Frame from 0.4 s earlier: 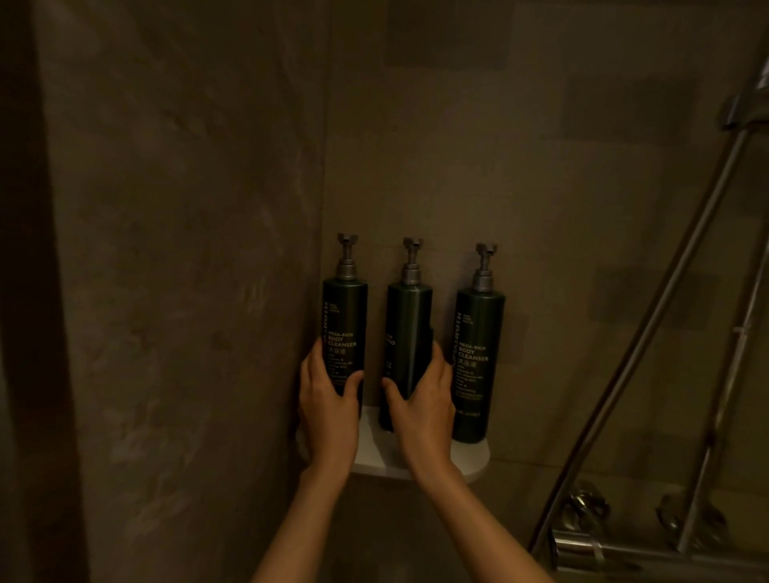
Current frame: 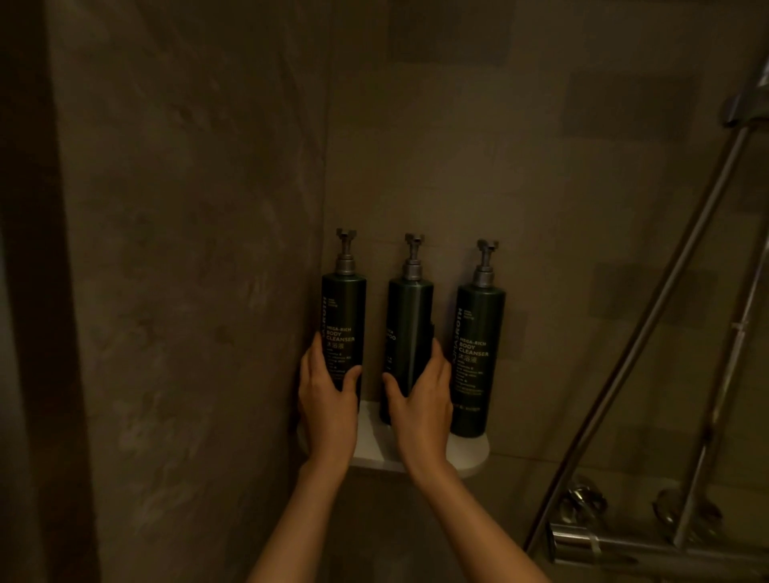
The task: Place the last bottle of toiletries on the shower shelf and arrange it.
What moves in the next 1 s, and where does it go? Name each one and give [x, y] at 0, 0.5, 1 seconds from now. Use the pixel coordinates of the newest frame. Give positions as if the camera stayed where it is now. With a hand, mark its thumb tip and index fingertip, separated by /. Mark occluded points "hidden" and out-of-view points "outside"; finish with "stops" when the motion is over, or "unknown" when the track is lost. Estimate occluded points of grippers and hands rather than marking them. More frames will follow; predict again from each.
left hand: [357, 365]/[319, 327] [358, 365]/[318, 328] [418, 370]/[387, 324]
right hand: [387, 372]/[434, 336] [386, 371]/[435, 338] [463, 366]/[506, 333]

